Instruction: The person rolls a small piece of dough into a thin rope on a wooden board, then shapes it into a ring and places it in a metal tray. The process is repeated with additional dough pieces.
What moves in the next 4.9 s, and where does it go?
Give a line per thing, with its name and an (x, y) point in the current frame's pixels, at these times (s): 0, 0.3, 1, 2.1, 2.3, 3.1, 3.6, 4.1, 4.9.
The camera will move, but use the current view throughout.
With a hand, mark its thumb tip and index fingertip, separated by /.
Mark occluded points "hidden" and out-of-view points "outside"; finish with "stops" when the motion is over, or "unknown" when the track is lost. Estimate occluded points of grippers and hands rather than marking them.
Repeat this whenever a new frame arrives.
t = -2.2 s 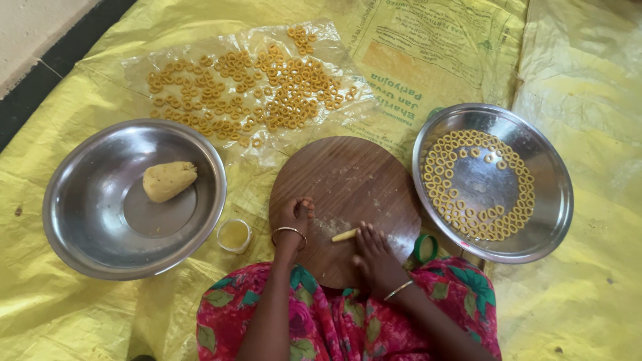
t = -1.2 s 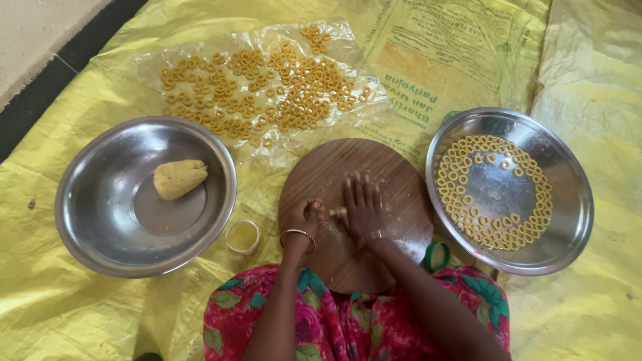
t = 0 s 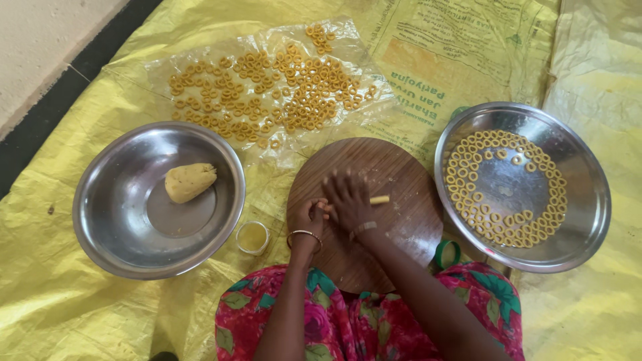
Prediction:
yellow dough rope: (365, 202) (363, 229) (361, 224) (364, 228) (366, 220) (375, 218) (370, 184) (370, 220) (368, 220)
right hand: (325, 205)/(327, 178) (339, 264)/(333, 235) (339, 251)/(340, 221) (386, 253)/(394, 222) (378, 238)/(392, 207) (393, 245)/(399, 212) (355, 177)/(370, 149) (359, 251)/(365, 218) (350, 256)/(354, 224)

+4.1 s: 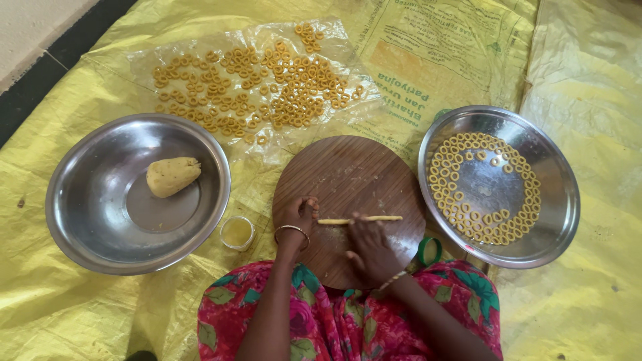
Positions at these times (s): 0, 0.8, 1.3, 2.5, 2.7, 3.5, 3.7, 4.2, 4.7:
yellow dough rope: (359, 220) (357, 220) (353, 186) (352, 211) (354, 223) (349, 218) (346, 216) (346, 203) (352, 213)
left hand: (311, 200)/(316, 201) (307, 199)/(310, 199) (305, 199)/(309, 198) (286, 192)/(283, 186) (288, 192)/(284, 186) (287, 192)/(284, 187) (286, 192)/(284, 188) (287, 194)/(285, 189) (291, 192)/(291, 189)
right hand: (348, 250)/(354, 218) (339, 255)/(343, 224) (308, 178)/(318, 150) (301, 247)/(302, 214) (306, 266)/(306, 233) (314, 246)/(318, 215) (336, 238)/(345, 208) (336, 215)/(350, 183) (354, 224)/(364, 193)

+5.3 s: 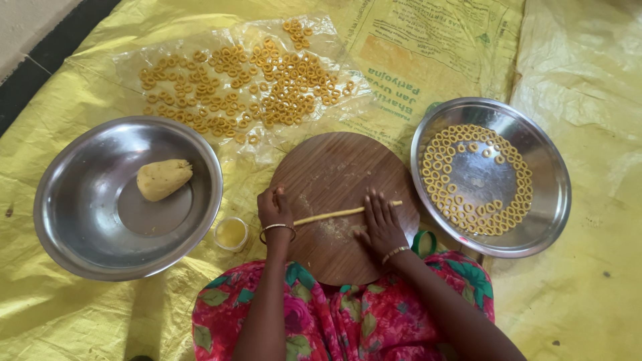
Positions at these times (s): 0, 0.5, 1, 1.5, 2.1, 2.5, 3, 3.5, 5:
yellow dough rope: (347, 212) (343, 196) (351, 210) (347, 211) (350, 209) (350, 210) (339, 189) (346, 200) (338, 191)
left hand: (280, 189)/(281, 187) (281, 189)/(282, 187) (283, 189)/(283, 187) (280, 189)/(281, 187) (281, 189)/(282, 187) (281, 189)/(282, 187) (279, 189)/(279, 188) (277, 186)/(278, 184) (262, 186)/(265, 182)
right hand: (355, 229)/(368, 196) (359, 187)/(377, 159) (376, 222)/(390, 187) (380, 212)/(376, 185) (399, 203)/(398, 191) (402, 200)/(398, 182) (340, 190)/(356, 162) (328, 234)/(335, 203) (284, 216)/(289, 185)

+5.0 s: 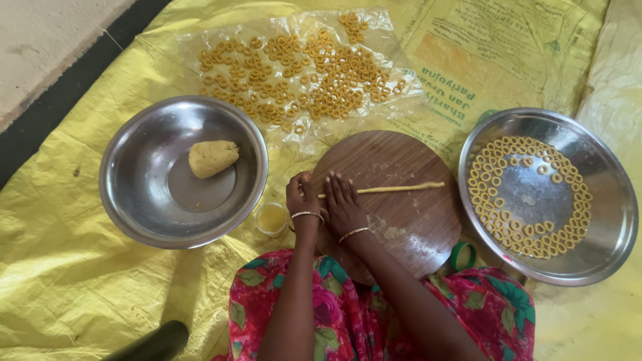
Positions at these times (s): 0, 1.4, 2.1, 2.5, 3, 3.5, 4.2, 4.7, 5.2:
yellow dough rope: (379, 190) (381, 191) (379, 188) (380, 192) (418, 191) (415, 187) stops
right hand: (322, 208)/(330, 178) (354, 210)/(347, 189) (359, 198)/(363, 175) (429, 192)/(429, 184) (476, 182)/(474, 172) (350, 203)/(361, 175) (344, 204)/(353, 178) (338, 195)/(351, 171) (333, 195)/(347, 170)

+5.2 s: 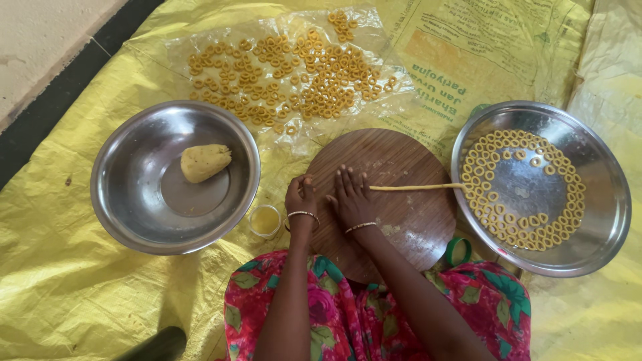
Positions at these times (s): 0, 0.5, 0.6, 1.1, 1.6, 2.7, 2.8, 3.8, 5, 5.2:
right hand: (328, 196)/(340, 170) (326, 195)/(338, 168) (327, 204)/(339, 177) (328, 199)/(343, 173) (332, 221)/(344, 192) (352, 224)/(360, 197) (345, 224)/(353, 194) (353, 223)/(365, 194) (360, 207)/(375, 182) (360, 198)/(377, 174)

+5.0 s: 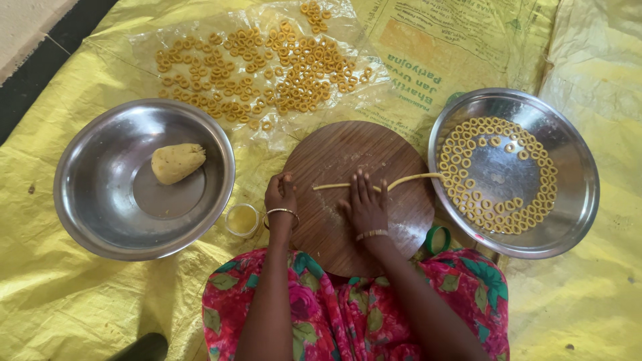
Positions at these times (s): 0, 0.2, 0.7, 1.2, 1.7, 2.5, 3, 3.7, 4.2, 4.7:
yellow dough rope: (381, 189) (381, 184) (382, 183) (380, 197) (381, 194) (366, 178) (366, 180) (365, 187) (369, 193) (369, 195)
left hand: (288, 177)/(291, 175) (286, 176)/(290, 176) (286, 177)/(288, 176) (328, 199)/(325, 184) (327, 192)/(324, 182) (296, 192)/(300, 184) (296, 189)/(300, 178) stops
right hand: (341, 201)/(354, 176) (341, 193)/(357, 167) (345, 190)/(361, 166) (437, 181)/(431, 165) (440, 173)/(439, 166) (325, 205)/(328, 176) (328, 202)/(333, 175) (321, 208)/(327, 178) (337, 218)/(343, 191) (330, 218)/(345, 191)

